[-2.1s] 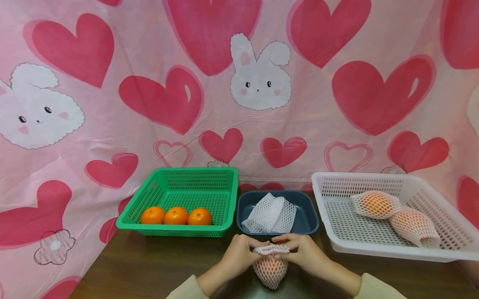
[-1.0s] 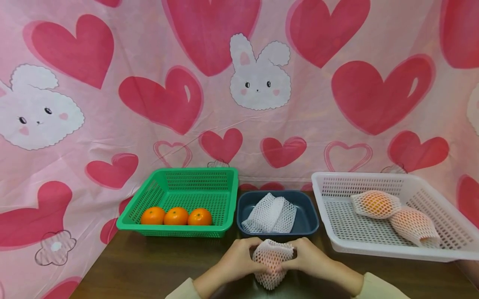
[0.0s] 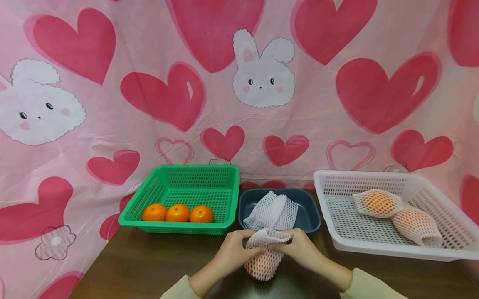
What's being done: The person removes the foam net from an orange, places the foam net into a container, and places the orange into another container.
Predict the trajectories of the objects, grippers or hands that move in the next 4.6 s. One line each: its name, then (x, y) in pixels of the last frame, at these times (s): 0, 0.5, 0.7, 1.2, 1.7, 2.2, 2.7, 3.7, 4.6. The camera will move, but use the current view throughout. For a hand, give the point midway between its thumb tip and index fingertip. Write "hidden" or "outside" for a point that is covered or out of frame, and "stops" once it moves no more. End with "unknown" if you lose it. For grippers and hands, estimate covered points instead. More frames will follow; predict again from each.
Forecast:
orange: (261, 265) (256, 274) (256, 275) (264, 266) (263, 266) (265, 266) (265, 266) (262, 260) (230, 234)
white foam net: (265, 253) (267, 248) (269, 249) (283, 211) (294, 205) (292, 205) (288, 207) (291, 208) (295, 210)
left hand: (265, 248) (271, 256) (273, 262) (272, 272) (271, 272) (273, 272) (274, 272) (272, 264) (239, 230)
right hand: (269, 247) (270, 241) (270, 238) (289, 203) (302, 195) (303, 195) (287, 208) (287, 199) (244, 212)

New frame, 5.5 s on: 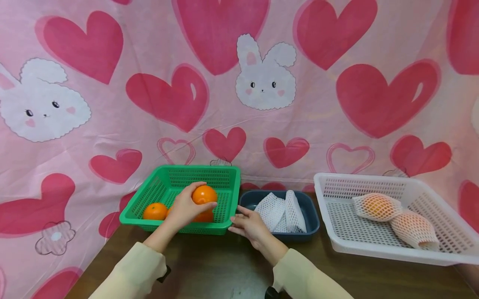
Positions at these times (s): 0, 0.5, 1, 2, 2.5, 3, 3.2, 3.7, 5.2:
orange: (204, 198) (187, 189) (177, 190) (177, 197) (177, 197) (179, 196) (182, 196) (193, 198) (208, 190)
left hand: (209, 193) (190, 184) (178, 186) (176, 197) (174, 196) (177, 190) (180, 189) (190, 184) (259, 206)
right hand: (233, 215) (233, 215) (233, 215) (232, 214) (232, 215) (232, 215) (235, 215) (240, 210) (303, 204)

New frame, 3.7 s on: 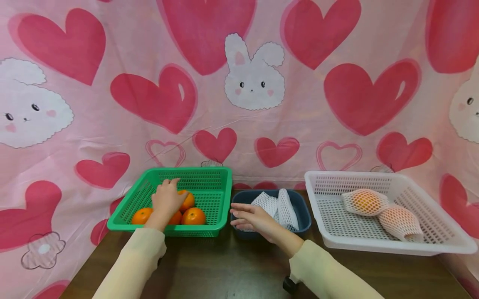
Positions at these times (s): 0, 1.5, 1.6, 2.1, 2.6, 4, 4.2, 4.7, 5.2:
orange: (185, 201) (202, 192) stops
orange: (367, 202) (367, 202) (367, 202) (367, 202) (367, 202) (362, 205) (362, 205) (356, 207) (345, 209)
white foam net: (365, 203) (365, 203) (365, 203) (365, 203) (365, 203) (357, 205) (356, 205) (351, 208) (341, 210)
left hand: (181, 187) (252, 207) (257, 207) (280, 210) (297, 210) (321, 220) stops
right hand: (233, 211) (296, 202) (304, 201) (336, 197) (354, 193) (364, 206) (364, 207) (356, 210) (345, 213)

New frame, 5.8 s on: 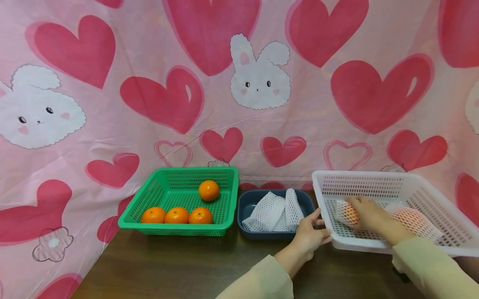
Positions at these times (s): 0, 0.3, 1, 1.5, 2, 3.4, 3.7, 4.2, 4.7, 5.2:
orange: (354, 213) (356, 213) (352, 210) (346, 208) (325, 214) (280, 258) (279, 260) (280, 264) (280, 270) (276, 269)
white foam net: (348, 213) (351, 213) (348, 209) (344, 207) (323, 213) (280, 259) (280, 260) (281, 262) (280, 267) (277, 265)
left hand: (330, 222) (330, 222) (329, 222) (326, 223) (315, 232) (276, 253) (276, 256) (277, 253) (275, 258) (273, 255)
right hand: (352, 216) (353, 216) (349, 214) (340, 209) (317, 218) (279, 254) (280, 259) (282, 257) (282, 260) (281, 256)

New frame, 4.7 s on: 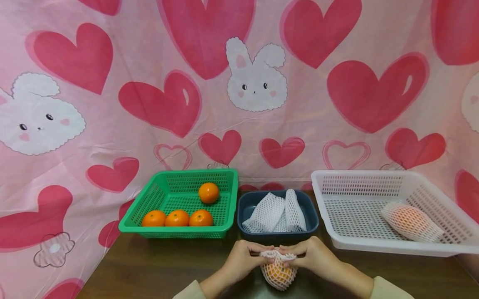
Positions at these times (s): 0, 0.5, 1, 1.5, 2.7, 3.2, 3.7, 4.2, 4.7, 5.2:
orange: (279, 271) (275, 270) (274, 271) (274, 270) (264, 271) stops
white foam net: (278, 268) (275, 266) (274, 267) (274, 266) (266, 250) (264, 231) (262, 208) (256, 210) (257, 210) (255, 214)
left hand: (275, 259) (273, 256) (271, 260) (273, 257) (267, 246) (271, 258) (272, 266) stops
right hand: (282, 261) (281, 257) (278, 261) (279, 256) (271, 250) (269, 232) (267, 205) (266, 201) (256, 209) (252, 223)

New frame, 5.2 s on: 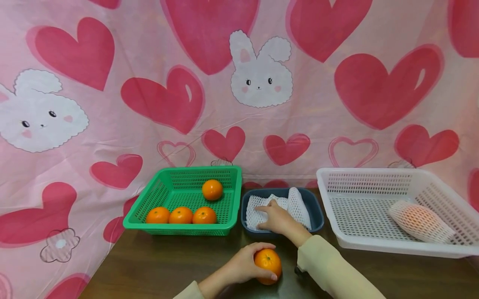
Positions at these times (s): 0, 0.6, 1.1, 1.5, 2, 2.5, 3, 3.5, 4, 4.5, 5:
orange: (267, 266) (267, 265) (249, 243) (231, 225) (208, 200) (190, 191) (182, 191) (181, 198) stops
white foam net: (258, 213) (257, 213) (258, 211) (258, 203) stops
left hand: (276, 265) (275, 262) (258, 236) (239, 217) (211, 191) (191, 182) (182, 184) (180, 193) (181, 196) (180, 196) (182, 192)
right hand: (255, 221) (255, 222) (255, 210) (247, 206) (239, 207) stops

